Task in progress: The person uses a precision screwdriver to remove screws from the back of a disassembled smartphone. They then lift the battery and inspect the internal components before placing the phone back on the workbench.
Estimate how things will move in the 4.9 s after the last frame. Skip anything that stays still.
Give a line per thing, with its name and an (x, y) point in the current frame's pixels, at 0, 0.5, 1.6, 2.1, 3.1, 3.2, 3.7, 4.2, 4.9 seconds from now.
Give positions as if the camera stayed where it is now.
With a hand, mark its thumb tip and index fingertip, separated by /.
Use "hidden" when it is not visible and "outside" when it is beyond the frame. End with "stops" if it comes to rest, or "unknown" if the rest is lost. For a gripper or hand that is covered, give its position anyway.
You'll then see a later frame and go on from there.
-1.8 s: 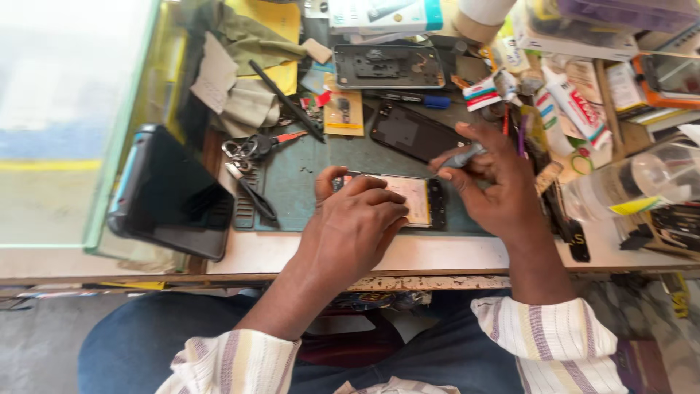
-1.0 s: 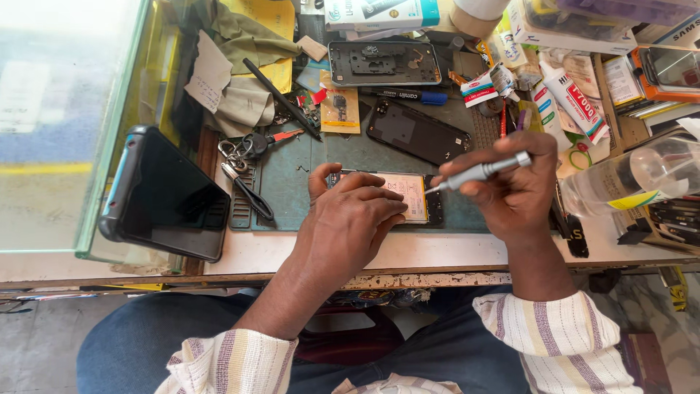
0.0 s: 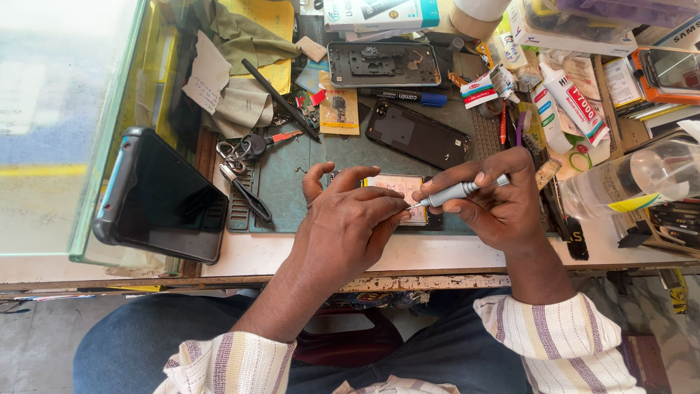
gray precision screwdriver: (457, 192) (447, 206) (496, 218) (485, 218) (520, 259) (525, 259) (523, 261) (524, 275) (529, 294)
left hand: (397, 215)/(403, 210) (393, 228)/(393, 223) (427, 269)/(427, 241) (430, 271)/(429, 249) (460, 301)/(459, 279) (464, 302)/(463, 279) (469, 310)/(468, 288) (470, 318)/(469, 296) (475, 335)/(473, 315)
right hand: (455, 203)/(483, 175) (444, 214)/(470, 190) (483, 225)/(520, 193) (468, 227)/(491, 192) (508, 270)/(518, 236) (505, 268)/(523, 237) (505, 268)/(524, 238) (511, 284)/(526, 252) (517, 301)/(532, 273)

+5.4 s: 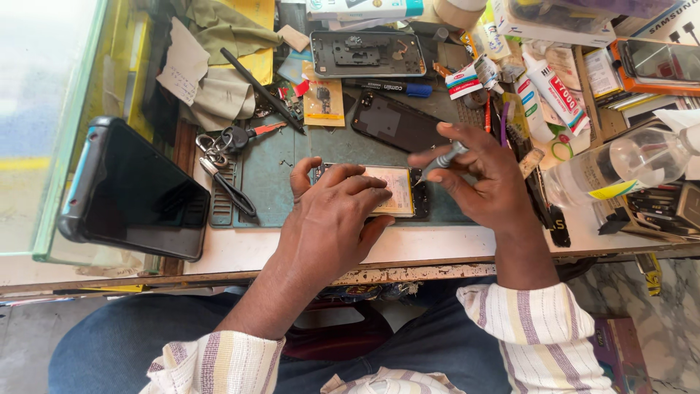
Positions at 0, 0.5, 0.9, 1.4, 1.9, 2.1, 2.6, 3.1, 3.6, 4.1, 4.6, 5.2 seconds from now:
gray precision screwdriver: (443, 161) (492, 133) (484, 133) (479, 135) (483, 137) (483, 138) (474, 170) (467, 201) (463, 205) stops
left hand: (385, 220)/(384, 196) (399, 218)/(396, 194) (398, 224)/(395, 200) (392, 227)/(388, 203) (394, 228)/(391, 206) (393, 229)/(391, 207) (395, 233)/(396, 204) (409, 231)/(401, 224) (409, 233)/(412, 226) (402, 231)/(405, 228) (404, 233)/(404, 226) (398, 233)/(397, 223)
right hand: (431, 176)/(441, 128) (477, 135)/(515, 101) (471, 133)/(501, 101) (465, 136)/(494, 105) (467, 137)/(499, 110) (469, 137)/(500, 113) (467, 173)/(495, 137) (465, 214)/(493, 183) (461, 218)/(487, 187) (458, 217)/(484, 185) (456, 214)/(480, 177) (441, 218)/(454, 180)

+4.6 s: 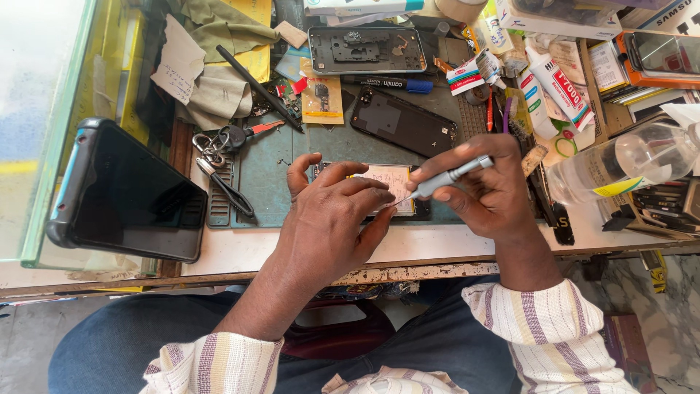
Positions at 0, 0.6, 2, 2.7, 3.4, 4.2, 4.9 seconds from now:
gray precision screwdriver: (443, 180) (443, 182) (438, 193) (433, 192) (431, 188) stops
left hand: (385, 211)/(387, 204) (380, 213)/(380, 202) (375, 215)/(375, 202) (373, 212)/(372, 202) (370, 212)/(371, 200) (373, 213)/(373, 201) (375, 209)/(375, 199)
right hand: (440, 190)/(465, 148) (426, 197)/(438, 155) (428, 216)/(432, 165) (421, 217)/(425, 177) (417, 212)/(422, 172) (422, 206)/(426, 167) (418, 208)/(425, 165)

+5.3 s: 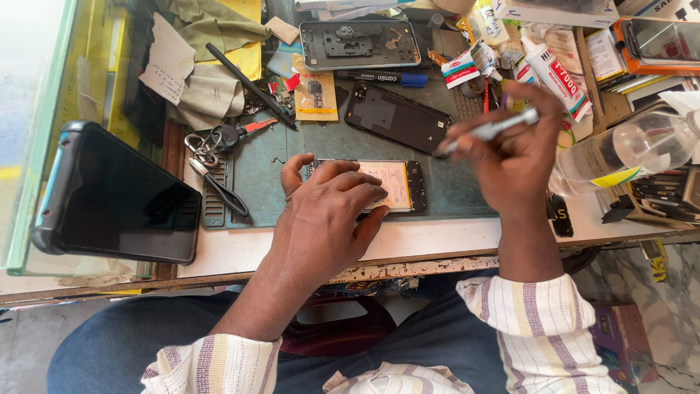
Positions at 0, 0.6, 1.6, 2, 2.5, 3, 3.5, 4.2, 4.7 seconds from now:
gray precision screwdriver: (488, 130) (477, 118) (455, 126) (454, 129) (435, 172) (450, 181) (443, 182) (451, 177) (440, 180)
left hand: (379, 210)/(378, 197) (370, 213)/(370, 200) (348, 232)/(347, 218) (348, 236)/(348, 224) (355, 232)/(355, 214) (383, 218)/(378, 211) (380, 213)/(379, 211) (381, 210)/(384, 203) (378, 210)/(383, 203)
right hand: (459, 134)/(501, 90) (461, 113)/(502, 80) (438, 121)/(472, 108) (440, 126)/(472, 112) (427, 178)/(462, 146) (445, 195)/(472, 162) (441, 196)/(465, 167) (448, 189)/(471, 160) (439, 191)/(461, 164)

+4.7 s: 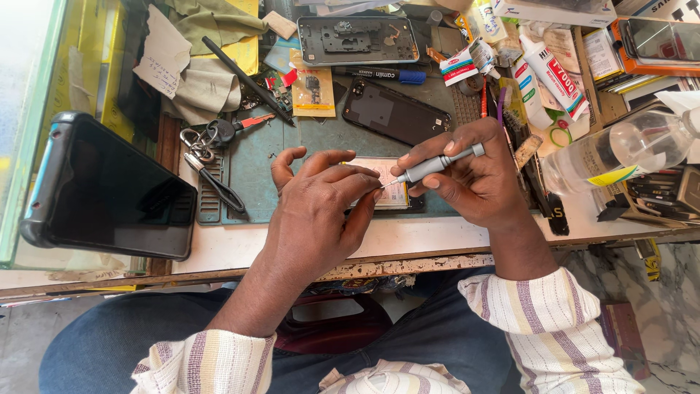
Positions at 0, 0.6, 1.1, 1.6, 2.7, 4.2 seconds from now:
gray precision screwdriver: (433, 165) (449, 154) (449, 155) (443, 157) (434, 170) (444, 172)
left hand: (370, 195)/(375, 188) (376, 200)/(381, 181) (371, 207)/(372, 189) (370, 205)/(371, 187) (364, 207)/(364, 190) (370, 215)/(370, 200)
right hand: (432, 176)/(454, 149) (444, 164)/(473, 126) (434, 162)/(452, 126) (427, 164)/(443, 128) (440, 185)/(435, 145) (422, 195)/(434, 144)

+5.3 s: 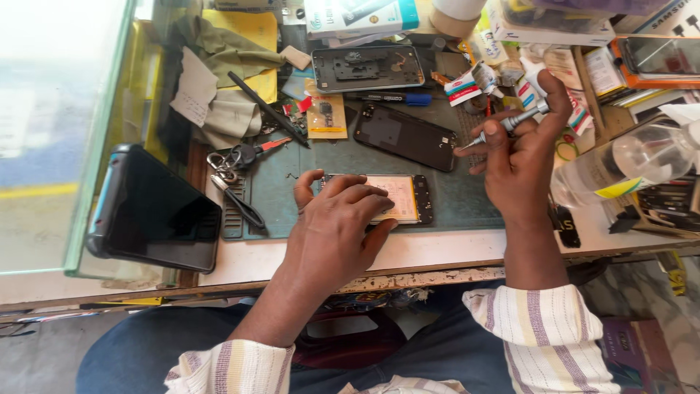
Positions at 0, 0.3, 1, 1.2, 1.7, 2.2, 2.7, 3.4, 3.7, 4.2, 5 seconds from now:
gray precision screwdriver: (504, 126) (484, 128) (468, 132) (464, 134) (465, 144) (434, 160) (433, 161) (421, 187) (426, 179) (432, 182) (436, 182)
left hand: (388, 221)/(386, 205) (387, 221)/(385, 205) (380, 221)/(378, 204) (379, 222)/(378, 207) (380, 220)/(378, 203) (376, 221)/(374, 203) (372, 224)/(373, 205) (364, 229)/(364, 211) (367, 224)/(368, 205) (375, 222)/(375, 206) (379, 224)/(377, 206)
right hand: (490, 122)/(544, 85) (470, 122)/(511, 79) (449, 131)/(482, 101) (445, 134)/(475, 106) (448, 140)/(476, 104) (418, 162)/(435, 121) (416, 165)/(433, 125) (408, 204)/(420, 155) (419, 196)/(428, 154) (433, 195)/(435, 157) (433, 193)/(437, 155)

